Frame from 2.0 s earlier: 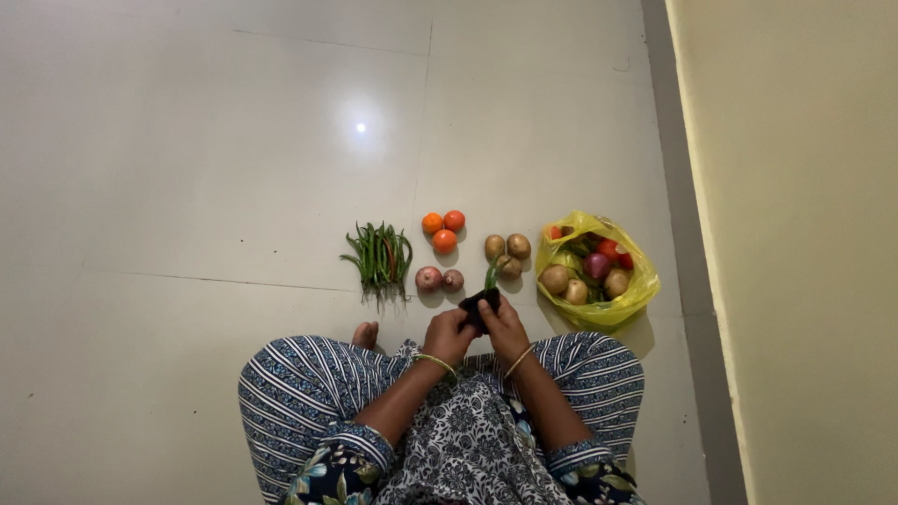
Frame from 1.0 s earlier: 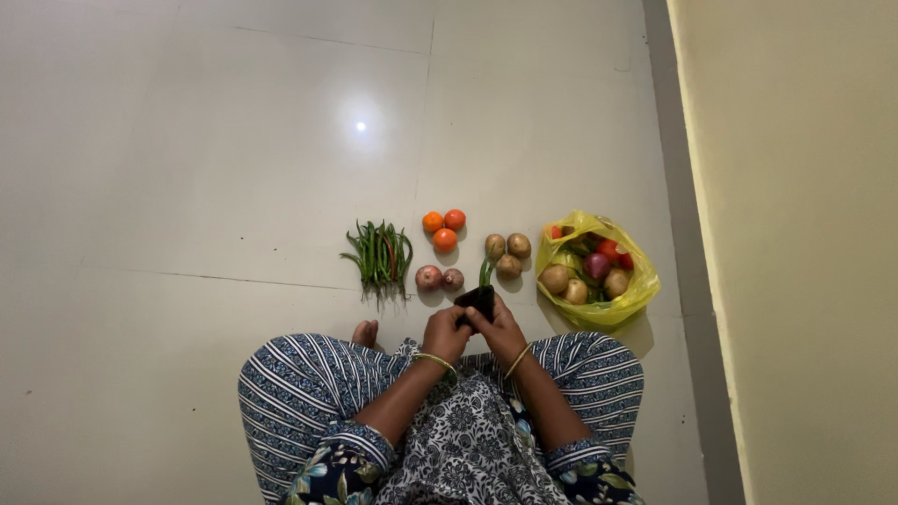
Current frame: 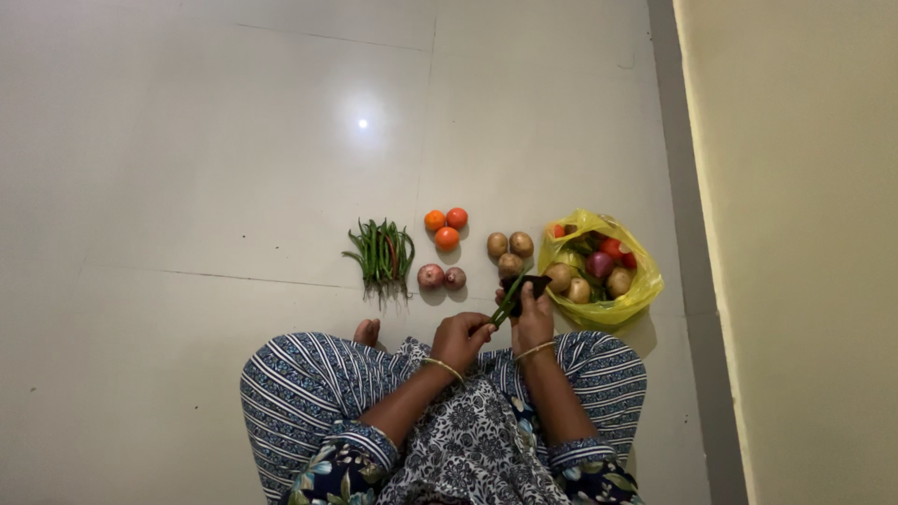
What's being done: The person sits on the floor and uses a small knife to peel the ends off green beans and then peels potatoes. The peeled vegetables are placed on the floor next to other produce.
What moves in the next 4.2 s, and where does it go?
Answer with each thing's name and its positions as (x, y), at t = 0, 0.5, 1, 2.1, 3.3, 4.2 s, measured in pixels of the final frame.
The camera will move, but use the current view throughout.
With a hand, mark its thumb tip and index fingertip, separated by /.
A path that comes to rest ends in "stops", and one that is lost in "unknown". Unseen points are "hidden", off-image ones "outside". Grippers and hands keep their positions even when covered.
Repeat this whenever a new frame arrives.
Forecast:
small dark cloth: (522, 290) (486, 299) (509, 291) (497, 295) (494, 293) (503, 290)
green chili: (509, 299) (486, 283) (499, 297) (502, 299) (499, 291) (500, 309)
left hand: (493, 326)/(492, 325) (478, 316)/(478, 317) (488, 326)/(486, 326) stops
right hand: (530, 282)/(518, 279) (487, 298)/(478, 296) (517, 285)/(503, 281) (506, 285)/(492, 283) (499, 290)/(486, 288) (511, 283)/(495, 282)

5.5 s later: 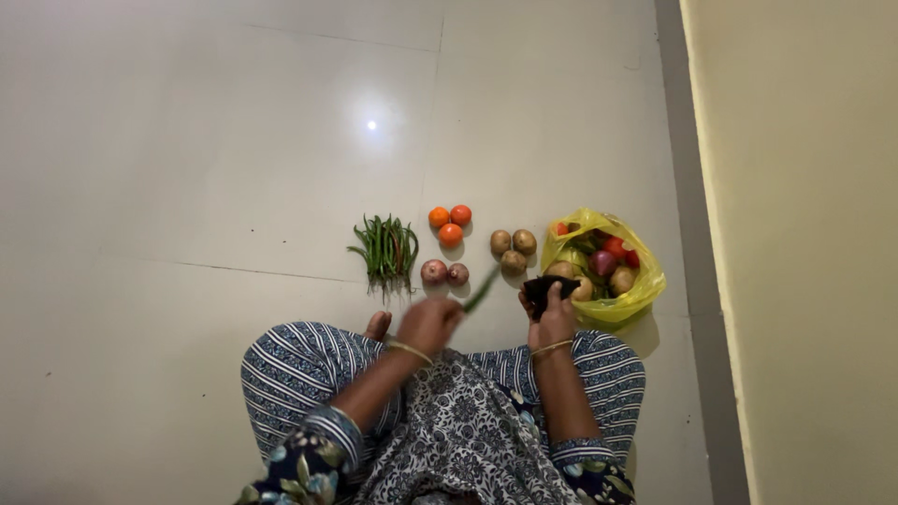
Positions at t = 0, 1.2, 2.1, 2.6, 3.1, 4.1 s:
small dark cloth: (546, 292) (516, 296) (520, 298) (515, 295) (502, 299) (594, 280)
left hand: (461, 317)/(464, 313) (382, 262)/(374, 265) (384, 277)/(377, 268) (432, 360)/(433, 357) (449, 364)/(455, 357) (313, 301)/(304, 300)
right hand: (558, 282)/(550, 276) (525, 287)/(510, 290) (528, 288)/(513, 291) (522, 288)/(509, 289) (506, 293)/(499, 290) (598, 277)/(610, 264)

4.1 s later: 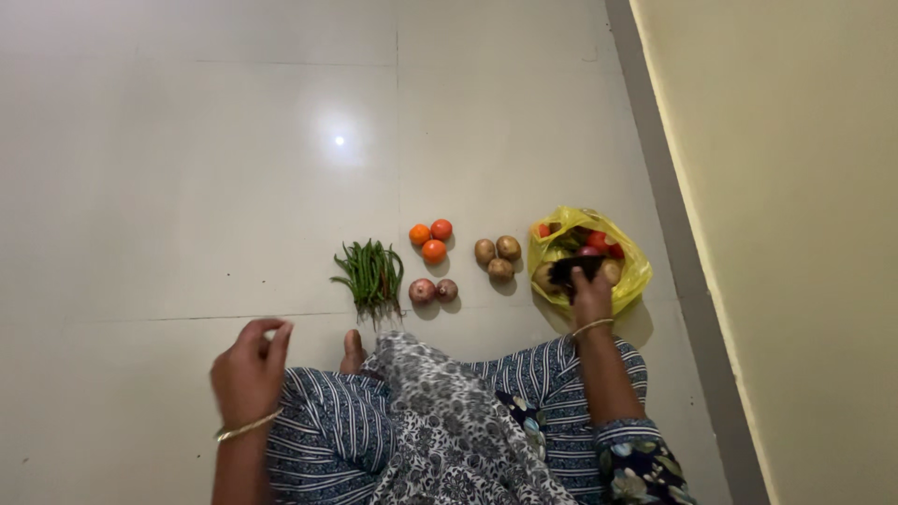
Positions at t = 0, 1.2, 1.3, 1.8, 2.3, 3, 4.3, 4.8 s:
small dark cloth: (574, 271) (603, 276) (604, 276) (613, 273) (620, 271) (543, 273) (612, 261) (574, 250)
left hand: (288, 326)/(280, 326) (290, 418)/(293, 400) (224, 427)/(223, 408) (164, 443)/(156, 442) (148, 417)/(146, 423) (243, 321)/(234, 308) (179, 459)/(164, 462) (381, 307)/(383, 292)
right hand: (577, 267)/(587, 253) (605, 271)/(609, 257) (604, 270)/(609, 257) (613, 269)/(617, 253) (618, 267)/(623, 260) (542, 286)/(545, 269) (608, 260)/(613, 252) (576, 257)/(578, 242)

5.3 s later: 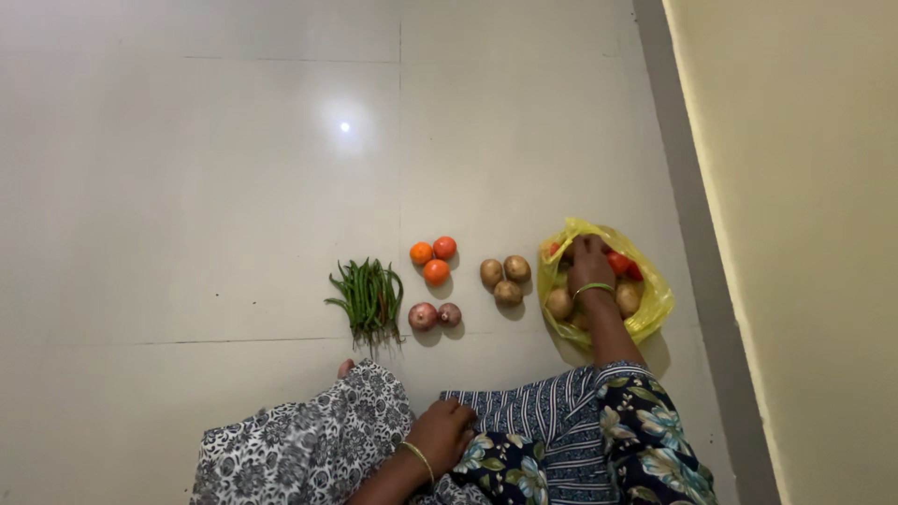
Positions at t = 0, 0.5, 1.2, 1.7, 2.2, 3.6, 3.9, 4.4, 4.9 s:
small dark cloth: hidden hidden (482, 349) (466, 338) (462, 332) (462, 337) (453, 333) (465, 333) (458, 335)
brown potato: hidden hidden (443, 352) (435, 338) (452, 346) (448, 333) (436, 330) (450, 336) (437, 330)
left hand: (469, 433)/(471, 420) (466, 410)/(467, 400) (430, 336)/(445, 333) (438, 343)/(433, 323) (452, 349)/(451, 335) (448, 345)/(438, 322) (440, 342)/(429, 315) (448, 348)/(442, 323) (442, 341)/(435, 315)
right hand: (579, 265)/(578, 241) (567, 260)/(578, 237) (468, 345)/(476, 323) (466, 341)/(462, 317) (467, 335)/(458, 321) (469, 332)/(462, 327) (459, 342)/(460, 324) (474, 327)/(465, 320) (462, 340)/(459, 326)

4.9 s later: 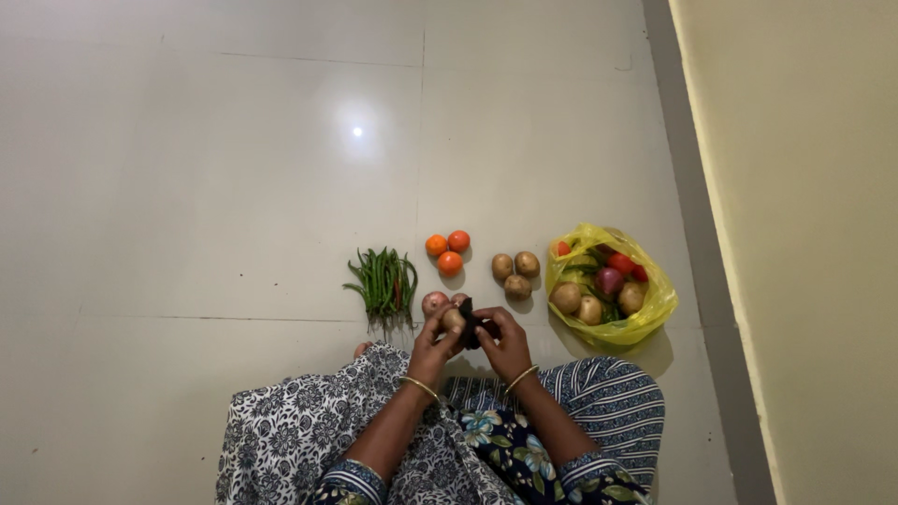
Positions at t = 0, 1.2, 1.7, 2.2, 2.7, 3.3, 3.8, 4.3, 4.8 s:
brown potato: (453, 320) (468, 332) (455, 319) (471, 334) (457, 320) (474, 332) (455, 321) (472, 334) (452, 321)
left hand: (458, 330)/(452, 305) (462, 339)/(460, 318) (453, 327)/(447, 308) (469, 343)/(465, 320) (456, 329)/(447, 308) (472, 343)/(466, 320) (460, 333)/(449, 311) (471, 345)/(464, 322) (456, 328)/(446, 310)

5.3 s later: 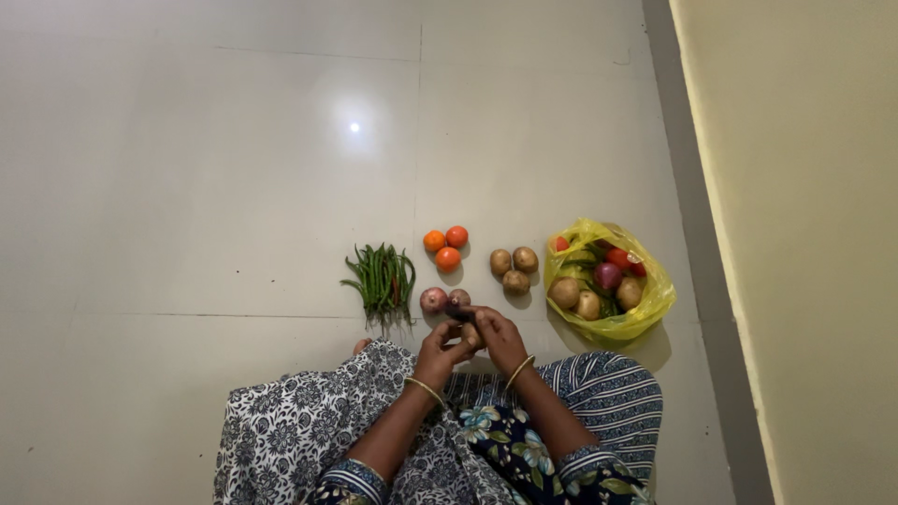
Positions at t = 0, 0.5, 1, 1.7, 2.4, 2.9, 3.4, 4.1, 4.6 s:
small dark cloth: (463, 313) (473, 317) (457, 316) (464, 313) (459, 312) (461, 329) (480, 321) (486, 313) (478, 322)
brown potato: (470, 334) (454, 318) (466, 335) (456, 318) (461, 328) (418, 297) (456, 311) (468, 323) (458, 319)
left hand: (471, 338)/(466, 323) (456, 327)/(448, 309) (470, 338)/(466, 326) (460, 325)/(450, 310) (459, 328)/(456, 316) (422, 300)/(410, 290) (457, 320)/(448, 301) (469, 331)/(462, 311) (461, 327)/(452, 310)
right hand: (479, 313)/(462, 311) (472, 322)/(467, 306) (470, 321)/(461, 312) (472, 313)/(461, 303) (472, 316)/(462, 307) (469, 322)/(462, 319) (480, 315)/(477, 313) (483, 310)/(480, 302) (476, 320)/(469, 307)

